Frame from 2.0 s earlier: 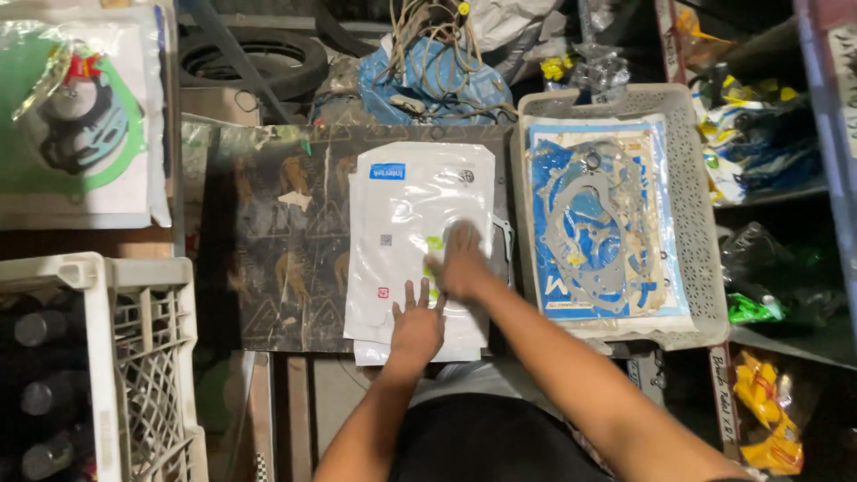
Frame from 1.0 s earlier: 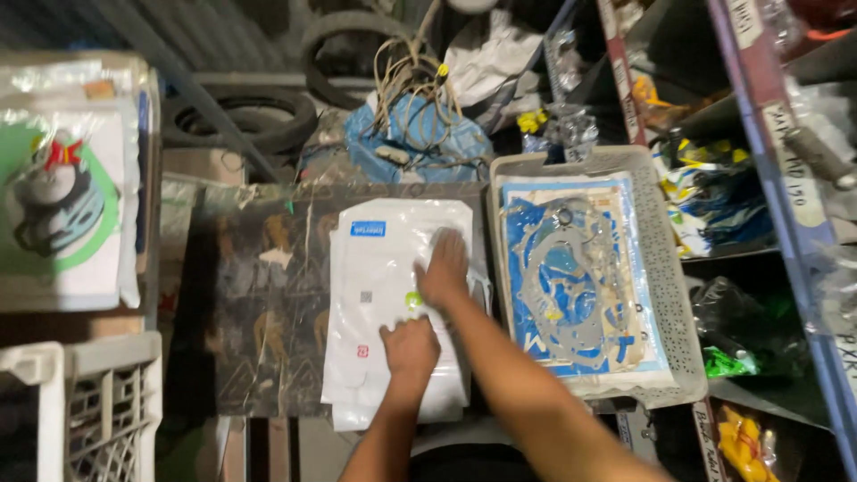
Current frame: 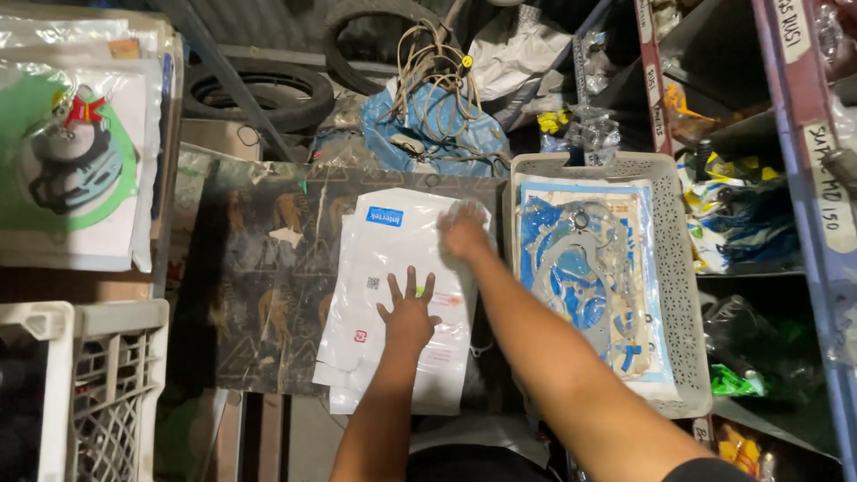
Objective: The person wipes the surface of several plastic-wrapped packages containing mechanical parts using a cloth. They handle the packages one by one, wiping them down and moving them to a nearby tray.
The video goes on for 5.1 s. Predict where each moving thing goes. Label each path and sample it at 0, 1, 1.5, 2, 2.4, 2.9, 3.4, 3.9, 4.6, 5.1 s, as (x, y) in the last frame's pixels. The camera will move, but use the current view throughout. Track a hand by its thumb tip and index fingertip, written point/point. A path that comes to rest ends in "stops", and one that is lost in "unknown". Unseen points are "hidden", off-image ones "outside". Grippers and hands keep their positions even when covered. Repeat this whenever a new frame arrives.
grey cloth: (463, 217) (456, 225) (350, 292) (367, 304) (419, 283) (402, 336) (342, 385) (351, 381) (354, 327) (326, 377)
left hand: (437, 318)/(431, 278) (391, 381)/(373, 357) (390, 404)/(377, 366) (382, 418)/(374, 375) (348, 400)/(347, 369) (405, 412)/(400, 385) (423, 430)/(409, 418) (418, 421)/(406, 412) (407, 423)/(402, 384) (404, 421)/(399, 421)
right hand: (439, 215)/(462, 208) (429, 252)/(452, 219) (345, 314)/(343, 287) (363, 340)/(353, 305) (402, 314)/(412, 274) (403, 373)/(392, 340) (345, 414)/(331, 389) (362, 417)/(351, 389) (361, 336)/(350, 323) (327, 414)/(317, 380)

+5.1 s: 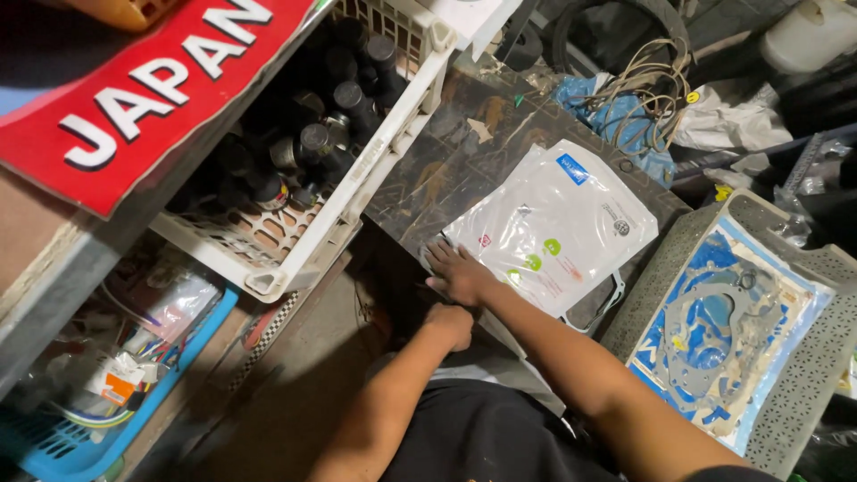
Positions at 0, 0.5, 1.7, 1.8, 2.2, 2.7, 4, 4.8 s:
grey cloth: (439, 254) (490, 266) (530, 317) (527, 331) (510, 341) (506, 351) (516, 347) (568, 343)
white plastic-wrapped package with green logos: (553, 234) (557, 237) (541, 235) (539, 234) (533, 248) (531, 248) (533, 249) (565, 260)
left hand: (467, 335)/(457, 334) (468, 335)/(475, 320) (464, 323)/(477, 312) (465, 320)/(483, 303) (468, 344)/(487, 303) (491, 356)/(506, 322) (483, 339)/(512, 301) (481, 267)/(467, 254)
right hand: (425, 281)/(426, 254) (507, 272)/(500, 252) (549, 300)/(551, 299) (555, 312)/(559, 312) (532, 323)/(533, 329) (520, 337)/(522, 333) (534, 328)/(523, 326) (596, 340)/(593, 336)

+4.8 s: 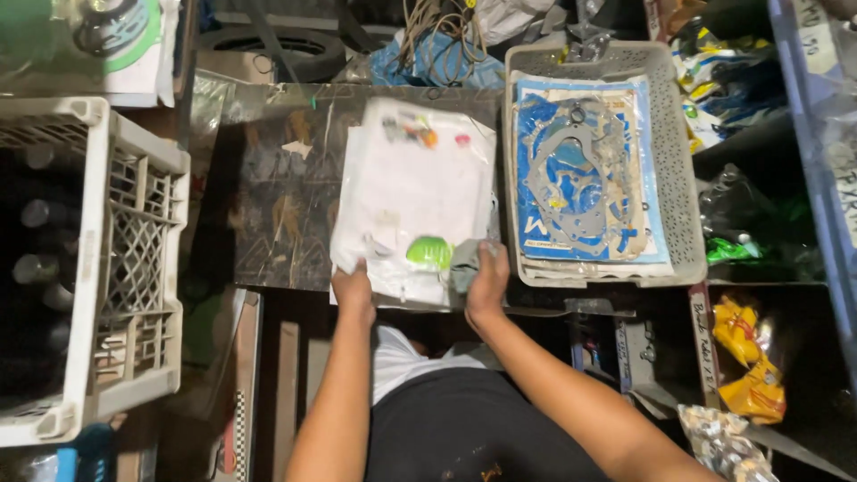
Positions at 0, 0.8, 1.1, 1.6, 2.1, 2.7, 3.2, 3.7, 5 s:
grey cloth: (466, 262) (412, 203) (416, 201) (432, 197) (425, 203) (426, 203) (402, 224) (406, 228) (389, 183)
white plastic-wrapped package with green logos: (418, 201) (404, 202) (413, 202) (399, 204) (384, 207) (388, 209) (387, 204) (403, 197) (410, 225)
small beige paper label: (388, 218) (378, 228) (378, 228) (366, 231) (354, 233) (307, 233) (278, 227) stops
left hand: (364, 258)/(352, 256) (372, 289)/(370, 255) (363, 288)/(370, 259) (381, 269)/(396, 241) (363, 268)/(362, 238) (326, 259)/(302, 231) (369, 253)/(360, 232) (379, 250)/(389, 228) (374, 237)/(375, 217)
right hand: (483, 243)/(482, 242) (409, 218)/(409, 203) (413, 221)/(413, 206) (417, 221)/(425, 207) (416, 236)/(414, 207) (417, 236)/(415, 207) (395, 256)/(388, 234) (399, 251)/(402, 253) (382, 212)/(379, 189)

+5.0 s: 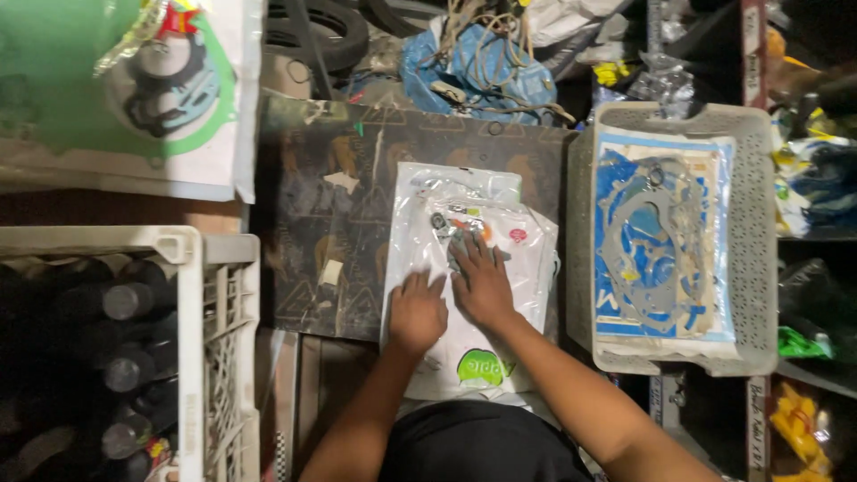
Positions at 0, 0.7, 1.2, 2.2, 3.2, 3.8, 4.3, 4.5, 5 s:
grey cloth: (463, 245) (450, 203) (449, 208) (511, 240) (511, 299) (516, 295) (534, 238) (519, 307) (464, 280)
white plastic-wrapped package with green logos: (482, 295) (492, 297) (494, 299) (472, 301) (465, 298) (466, 301) (467, 299) (476, 302) (445, 284)
left hand: (443, 302)/(444, 278) (461, 300)/(450, 267) (462, 300)/(448, 281) (467, 303)/(448, 261) (457, 322)/(448, 261) (459, 323)/(452, 262) (464, 320)/(454, 261) (464, 321)/(455, 261) (400, 291)/(367, 263)
right hand: (454, 277)/(450, 249) (438, 225)/(437, 206) (426, 235)/(437, 219) (499, 242)/(511, 231) (480, 327)/(508, 304) (485, 322)/(513, 295) (509, 254)/(538, 229) (495, 339)/(517, 306) (456, 316)/(462, 280)

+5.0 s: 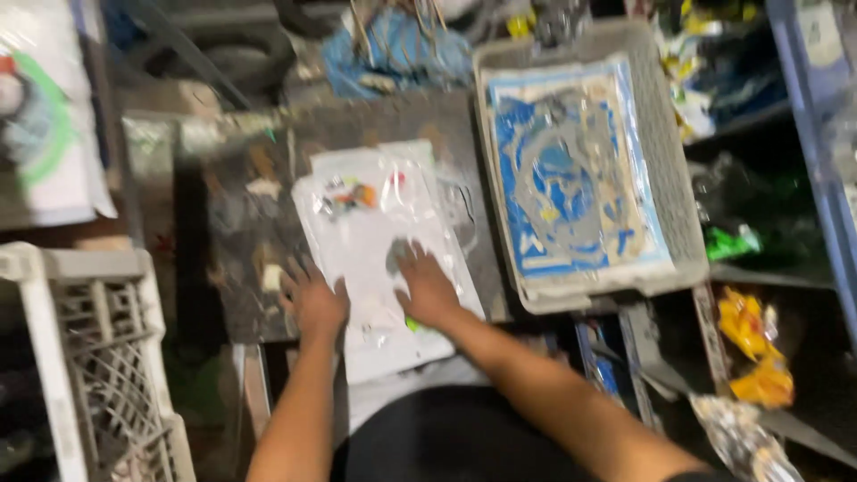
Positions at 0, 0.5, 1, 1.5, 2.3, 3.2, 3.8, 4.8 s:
grey cloth: (399, 256) (454, 251) (411, 296) (431, 272) (443, 222) (445, 257) (424, 301) (445, 314)
white plastic-wrapped package with green logos: (383, 265) (387, 267) (394, 269) (395, 269) (398, 273) (386, 262) (390, 259) (397, 250)
left hand: (342, 281)/(305, 261) (374, 318)/(358, 274) (372, 319)/(356, 279) (372, 326)/(354, 283) (375, 328)/(358, 285) (373, 318)/(349, 279) (370, 312)/(352, 279) (364, 349)/(367, 351)
right hand: (398, 293)/(398, 257) (434, 283)/(453, 257) (396, 337)/(402, 299) (418, 310)/(429, 281) (426, 249)/(437, 229) (441, 293)/(444, 265) (426, 335)/(429, 306) (429, 350)/(444, 316)

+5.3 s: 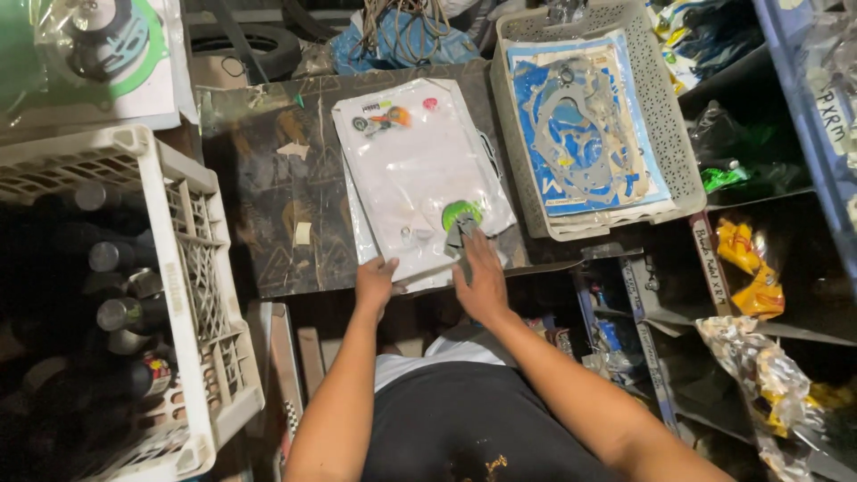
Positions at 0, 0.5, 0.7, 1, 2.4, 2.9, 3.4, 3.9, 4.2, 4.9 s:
grey cloth: (462, 232) (437, 242) (413, 243) (433, 231) (397, 253) (398, 242) (374, 222) (364, 160) (383, 216) (357, 112)
white plastic-wrapped package with green logos: (420, 178) (415, 152) (415, 152) (415, 152) (415, 152) (415, 152) (415, 152) (410, 142) (404, 145) (413, 143)
left hand: (396, 260)/(388, 260) (401, 298)/(397, 269) (400, 304)/(396, 271) (399, 306)/(396, 269) (444, 293)/(424, 268) (439, 278)/(422, 265) (445, 282)/(423, 273) (440, 278)/(430, 252) (437, 278)/(429, 271) (433, 276)/(427, 246)
right hand: (454, 264)/(463, 233) (427, 267)/(437, 245) (404, 270)/(413, 240) (430, 260)/(438, 238) (397, 271)/(402, 266) (387, 266)/(400, 254) (375, 253)/(372, 217) (357, 190)/(359, 160) (389, 246)/(390, 223) (350, 144)/(363, 122)

